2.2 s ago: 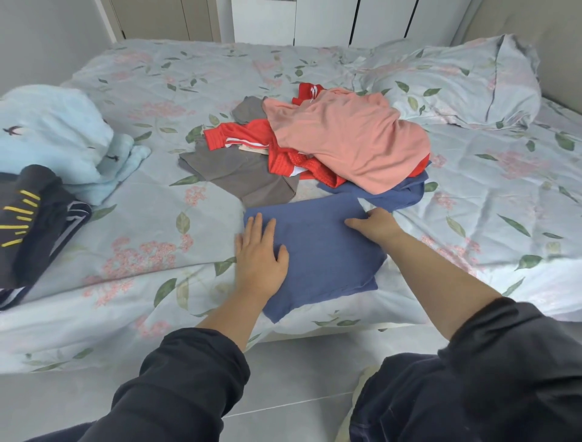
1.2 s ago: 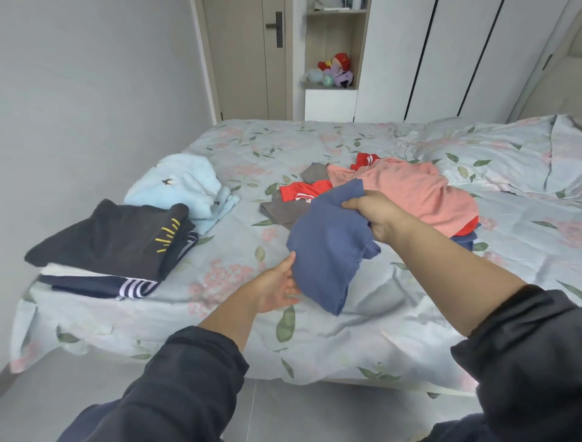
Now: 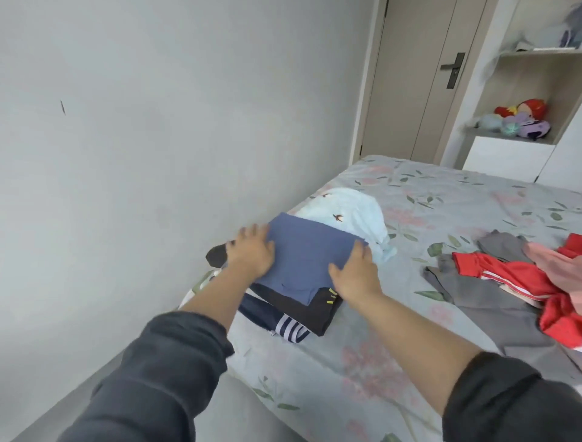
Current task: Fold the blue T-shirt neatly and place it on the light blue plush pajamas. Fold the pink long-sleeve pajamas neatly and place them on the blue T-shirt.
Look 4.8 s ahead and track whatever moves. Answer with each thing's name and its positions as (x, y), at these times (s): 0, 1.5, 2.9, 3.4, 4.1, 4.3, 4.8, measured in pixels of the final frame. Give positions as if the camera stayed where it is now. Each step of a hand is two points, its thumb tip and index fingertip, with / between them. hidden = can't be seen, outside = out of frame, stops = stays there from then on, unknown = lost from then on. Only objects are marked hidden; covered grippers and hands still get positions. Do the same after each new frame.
blue T-shirt: (305, 255) (266, 241) stops
pink long-sleeve pajama top: (562, 272) (562, 272) outside outside outside outside (581, 362)
left hand: (269, 240)/(262, 220) (540, 393)/(528, 355) outside outside outside outside outside
right hand: (333, 262)/(359, 240) outside outside outside outside outside outside

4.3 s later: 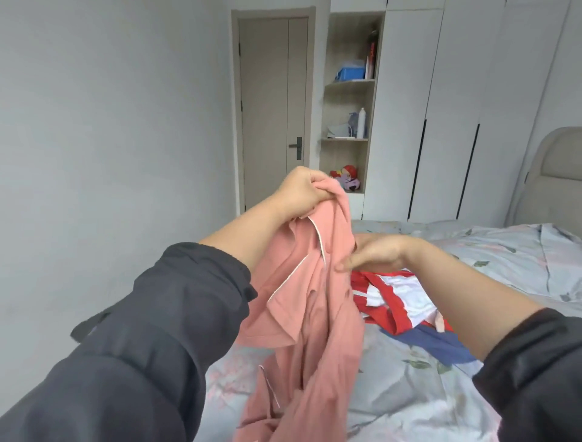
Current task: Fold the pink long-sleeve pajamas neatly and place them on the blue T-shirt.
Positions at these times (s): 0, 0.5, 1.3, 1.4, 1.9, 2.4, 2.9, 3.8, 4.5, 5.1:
pink long-sleeve pajama top: (309, 310) (322, 316) (325, 312) (329, 330) (330, 319) (329, 319) (330, 321) (342, 318) (349, 252) (347, 274)
left hand: (326, 197)/(330, 198) (293, 222)/(295, 204) (287, 237)/(272, 230) (313, 231)/(294, 217) (323, 226)/(318, 229) (308, 225)/(307, 232) (302, 229)/(299, 234) (349, 263)/(351, 272) (328, 102)/(327, 93) (268, 141)/(270, 152)
right hand: (335, 275)/(319, 261) (372, 226)/(358, 214) (376, 244)/(374, 257) (373, 230)/(372, 241) (398, 242)/(379, 256) (358, 245)/(355, 249) (369, 248)/(352, 278) (385, 220)/(373, 205) (449, 117)/(445, 88) (436, 130)/(426, 132)

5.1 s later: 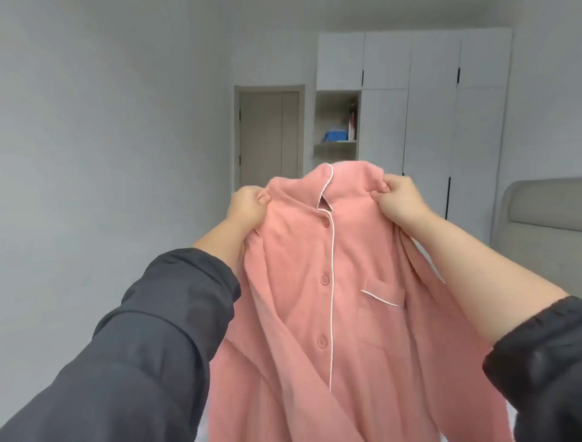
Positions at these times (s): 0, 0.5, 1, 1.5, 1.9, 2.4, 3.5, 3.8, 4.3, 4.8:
pink long-sleeve pajama top: (327, 305) (333, 399) (333, 428) (329, 422) (326, 417) (327, 415) (325, 420) (325, 417) stops
left hand: (263, 200)/(265, 209) (272, 320)/(282, 322) (325, 414)/(323, 388) (338, 426)/(346, 406) (356, 428)/(353, 401) (357, 432)/(358, 404) (397, 420)/(396, 397) (403, 416)/(400, 397) stops
right hand: (380, 194)/(374, 195) (364, 316)/(360, 312) (353, 412)/(356, 391) (360, 424)/(366, 401) (408, 428)/(406, 425) (389, 421)/(408, 441) (471, 406)/(483, 394) (502, 393)/(511, 404) (517, 404)/(514, 407) (558, 398)/(575, 405)

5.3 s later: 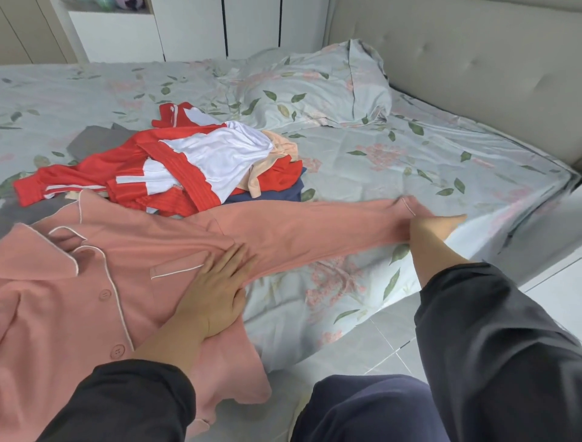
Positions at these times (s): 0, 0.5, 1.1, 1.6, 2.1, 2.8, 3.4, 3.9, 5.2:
pink long-sleeve pajama top: (123, 324) (119, 324) (125, 350) (101, 363) (100, 369) (105, 360) (96, 360) (87, 357) (91, 376)
left hand: (241, 289)/(255, 256) (240, 285)/(244, 246) (98, 396)/(101, 347) outside outside outside outside outside outside
right hand: (412, 208)/(452, 209) (312, 238)/(320, 218) (142, 323)/(158, 278) (112, 350)/(119, 308) (114, 350)/(121, 306) (3, 397)/(45, 377) (81, 349)/(66, 360) outside (84, 360)/(53, 358)

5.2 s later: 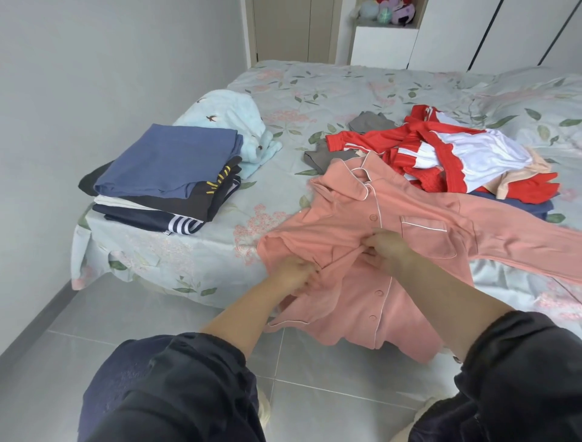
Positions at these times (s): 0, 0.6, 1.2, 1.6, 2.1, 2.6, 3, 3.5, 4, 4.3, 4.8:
pink long-sleeve pajama top: (373, 255) (373, 257) (369, 259) (367, 255) (359, 249) (348, 244) (362, 248) (365, 247) (362, 248) (368, 247) (356, 241)
left hand: (316, 269)/(320, 280) (298, 243)/(299, 235) (278, 239)/(276, 233) (304, 226)/(301, 226) (303, 235)/(300, 233) (274, 201)/(269, 198) (303, 226)/(304, 209) (315, 235)/(313, 215) (305, 230)/(302, 208) (376, 248)/(372, 228) (477, 273)/(479, 246)
right hand: (362, 247)/(357, 235) (366, 276)/(367, 270) (377, 241)/(378, 245) (358, 248)/(367, 250) (337, 207)/(341, 214) (317, 179)/(316, 182) (327, 210)/(340, 232) (345, 258)/(356, 250) (360, 255)/(362, 233) (418, 258)/(418, 237) outside

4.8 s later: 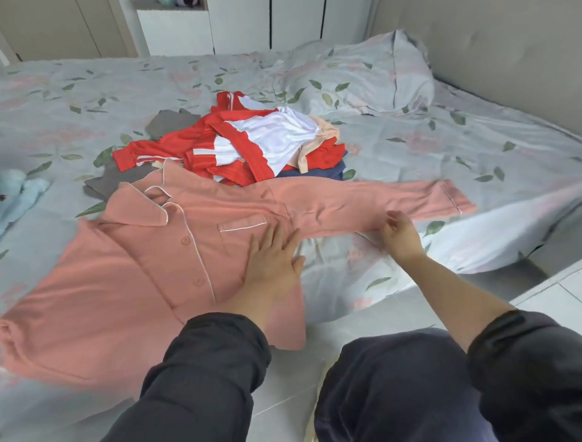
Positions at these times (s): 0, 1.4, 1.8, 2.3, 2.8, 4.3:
pink long-sleeve pajama top: (177, 273) (192, 279) (176, 296) (173, 295) (179, 291) (186, 276)
left hand: (300, 254)/(295, 226) (111, 261)/(144, 268) (78, 260)/(83, 239) (39, 405)/(41, 403) (157, 300)/(165, 301) (143, 278)/(126, 250)
right hand: (383, 222)/(389, 214) (247, 275)/(248, 248) (208, 295)/(205, 244) (225, 293)/(198, 273) (269, 248)/(268, 247) (238, 231)/(253, 212)

